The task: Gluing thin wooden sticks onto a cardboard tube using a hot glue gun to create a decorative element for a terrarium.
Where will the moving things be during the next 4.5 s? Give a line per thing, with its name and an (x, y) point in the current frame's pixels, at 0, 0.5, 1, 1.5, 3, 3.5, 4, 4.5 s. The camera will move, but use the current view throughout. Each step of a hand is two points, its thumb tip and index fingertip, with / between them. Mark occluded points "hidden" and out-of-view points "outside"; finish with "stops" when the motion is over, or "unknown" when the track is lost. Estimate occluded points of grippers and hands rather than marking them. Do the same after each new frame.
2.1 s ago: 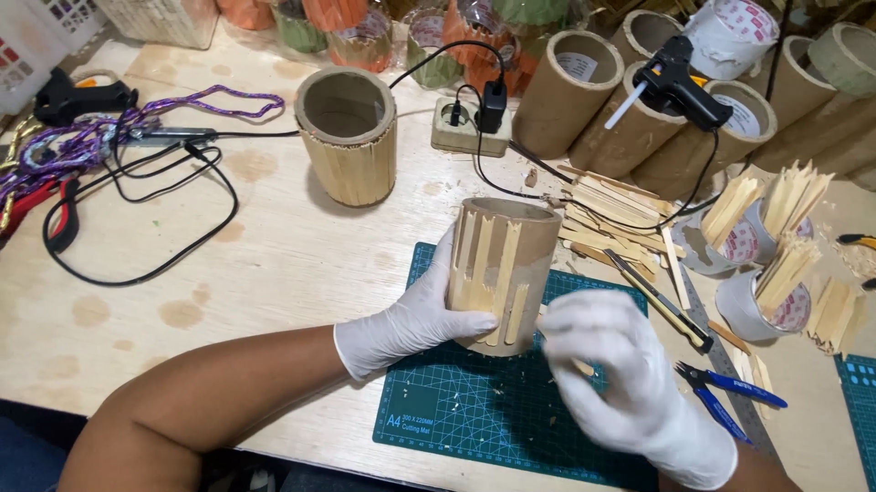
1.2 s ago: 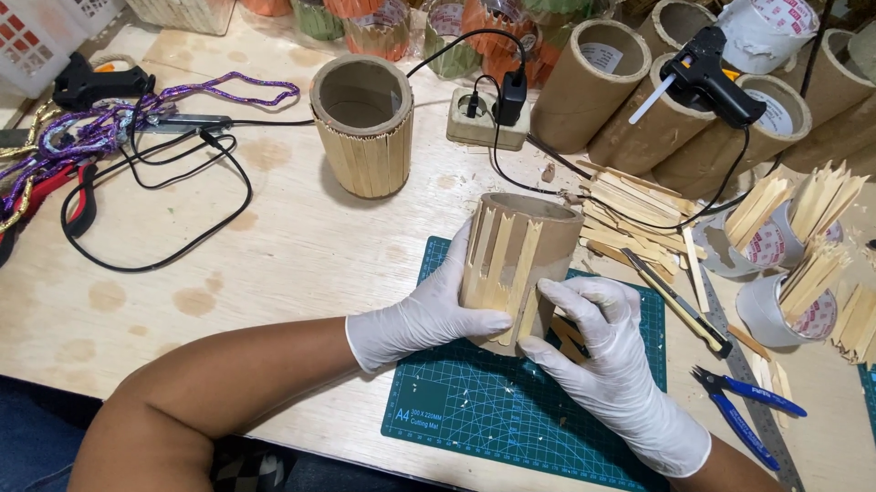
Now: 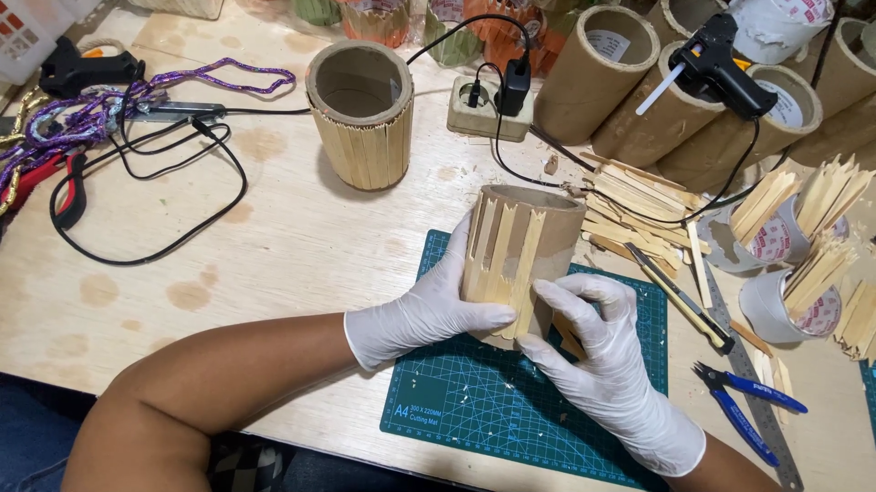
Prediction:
black hot glue gun with glue stick: (720, 67) (720, 67) (720, 67) (734, 30) (599, 357) stops
short wooden stick piece: (523, 310) (520, 312) (519, 318) (513, 312) (508, 307) stops
right hand: (522, 338)/(547, 285) (515, 342)/(543, 292) (731, 110)/(745, 74) (731, 45)/(733, 13) (576, 374)/(566, 364) (580, 373)/(573, 359) (578, 378)/(575, 354) (578, 383)/(577, 359)

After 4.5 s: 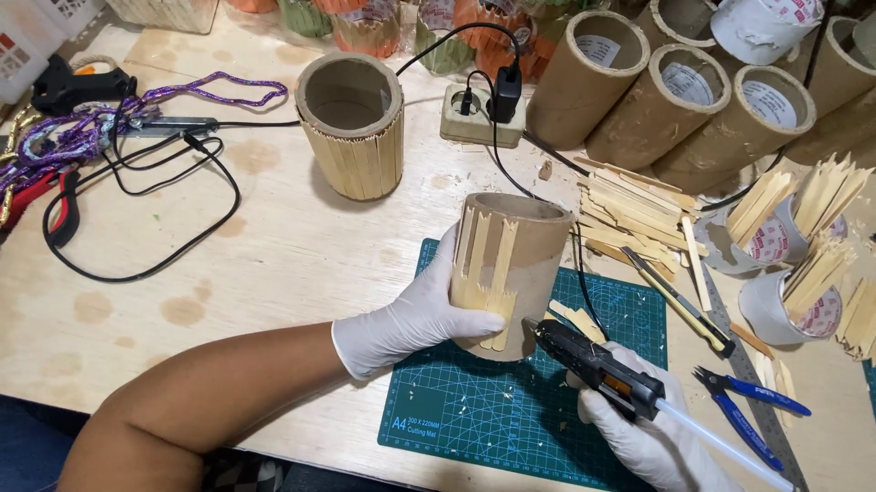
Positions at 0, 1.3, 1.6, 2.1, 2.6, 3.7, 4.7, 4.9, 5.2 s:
black hot glue gun with glue stick: (600, 368) (600, 371) (608, 383) (703, 52) (688, 60) stops
long notched wooden stick: hidden hidden hidden hidden hidden hidden hidden (783, 290) (555, 328)
right hand: (577, 392)/(575, 367) (575, 392)/(580, 376) (629, 399)/(613, 351) (691, 81)/(722, 34) (861, 179)/(858, 149) (824, 275)/(850, 249) unknown

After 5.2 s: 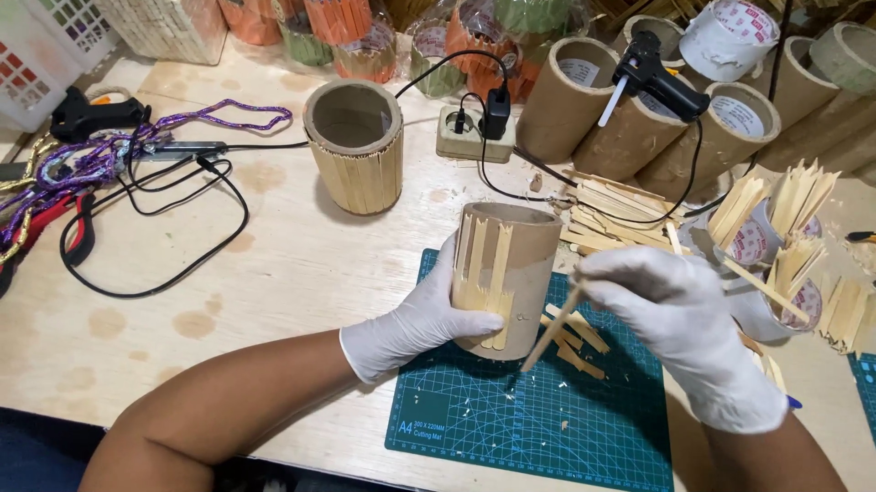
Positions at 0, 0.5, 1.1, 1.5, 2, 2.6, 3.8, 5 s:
cardboard tube partly covered with sticks: (504, 282) (505, 281) (509, 285) (511, 286) (510, 284) (509, 283) (514, 284) (519, 291)
long notched wooden stick: (552, 329) (534, 300) stops
left hand: (500, 320)/(485, 229) (506, 334)/(479, 226) (510, 339)/(482, 229) (510, 341)/(481, 230) (512, 342)/(478, 230) (509, 341)/(477, 231) (509, 327)/(490, 228) (522, 343)/(490, 219)
right hand: (588, 296)/(585, 266) (553, 255)/(554, 230) (529, 344)/(544, 304) (526, 339)/(532, 300) (531, 345)/(530, 300) (515, 367)/(528, 295) (530, 367)/(535, 297) (538, 323)/(537, 275)

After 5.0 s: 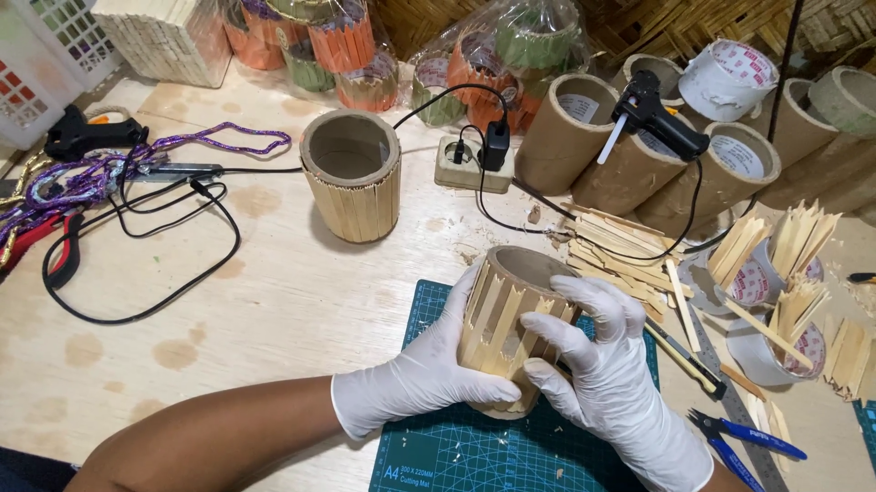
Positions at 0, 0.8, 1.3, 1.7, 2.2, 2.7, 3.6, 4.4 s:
cardboard tube partly covered with sticks: (515, 332) (513, 322) (511, 329) (508, 337) (488, 319) (499, 318) stops
black hot glue gun with glue stick: (657, 119) (657, 119) (657, 119) (655, 115) (705, 136) (598, 398) (589, 396) (587, 396)
long notched wooden stick: (526, 342) (536, 335) (529, 334) (517, 348) (498, 317) stops
left hand: (516, 392)/(486, 255) (519, 389)/(482, 247) (512, 395)/(481, 250) (507, 401)/(477, 258) (493, 376)/(463, 247) (505, 377)/(468, 251) (501, 369)/(467, 248) (500, 371)/(466, 247)
right hand: (533, 366)/(533, 315) (541, 330)/(562, 276) (532, 338)/(549, 277) (672, 152)/(681, 100) (708, 164)/(691, 134) (589, 435)/(590, 404) (586, 434)/(584, 396) (579, 428)/(584, 403)

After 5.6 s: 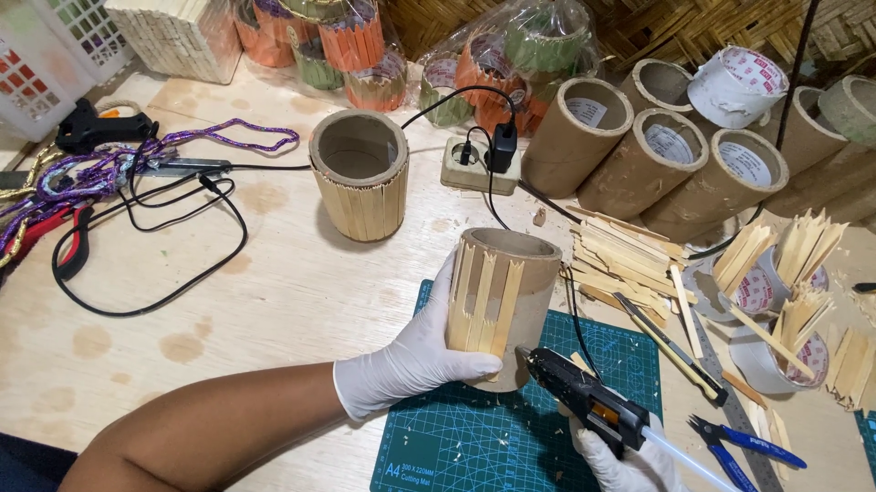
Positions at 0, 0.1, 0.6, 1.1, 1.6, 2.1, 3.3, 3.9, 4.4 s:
black hot glue gun with glue stick: (587, 395) (587, 395) (590, 394) (589, 393) (589, 393) (641, 366) (669, 110) stops
left hand: (501, 363)/(469, 243) (501, 362)/(469, 242) (501, 361)/(471, 242) (499, 360)/(471, 245) (502, 364)/(471, 243) (497, 377)/(476, 246) (508, 379)/(479, 247) (510, 378)/(479, 249) (493, 380)/(480, 250)
right hand: (574, 427)/(592, 392) (575, 425)/(595, 391) (581, 426)/(592, 390) (619, 416)/(591, 398) (605, 417)/(600, 394) (643, 399)/(634, 342) (588, 403)/(582, 381) (592, 403)/(578, 379) (585, 385)/(581, 365)

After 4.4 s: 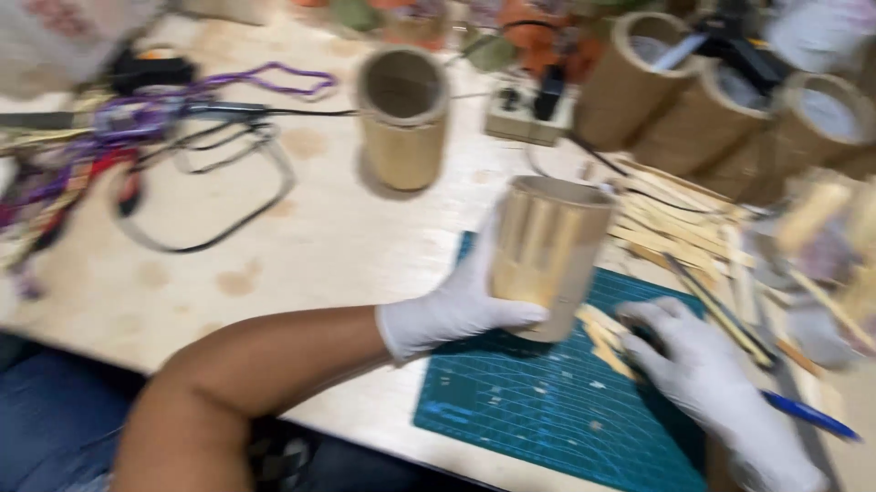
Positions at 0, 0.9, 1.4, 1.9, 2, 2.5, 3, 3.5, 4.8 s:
cardboard tube partly covered with sticks: (549, 258) (555, 249) (555, 254) (553, 258) (552, 258) (553, 252) (557, 250) (566, 253) (559, 253)
long notched wooden stick: (556, 262) (557, 251) (559, 257) (559, 260) (559, 260) (560, 254) (564, 252) (574, 258) (557, 251)
short wooden stick piece: (601, 332) (577, 315) (563, 305) (560, 302) (558, 303) (559, 298) (567, 300) (569, 304) (557, 297)
left hand: (540, 314)/(528, 191) (553, 297)/(527, 184) (554, 303)/(526, 188) (556, 303)/(528, 185) (557, 304)/(526, 186) (553, 297)/(524, 184) (557, 300)/(525, 183) stops
right hand: (622, 338)/(618, 319) (602, 315)/(594, 292) (579, 296)/(569, 262) (570, 326)/(580, 290) (565, 330)/(580, 291) (559, 325)/(575, 285) (559, 329)/(578, 289) (561, 329)/(589, 286) (599, 301)/(603, 281)

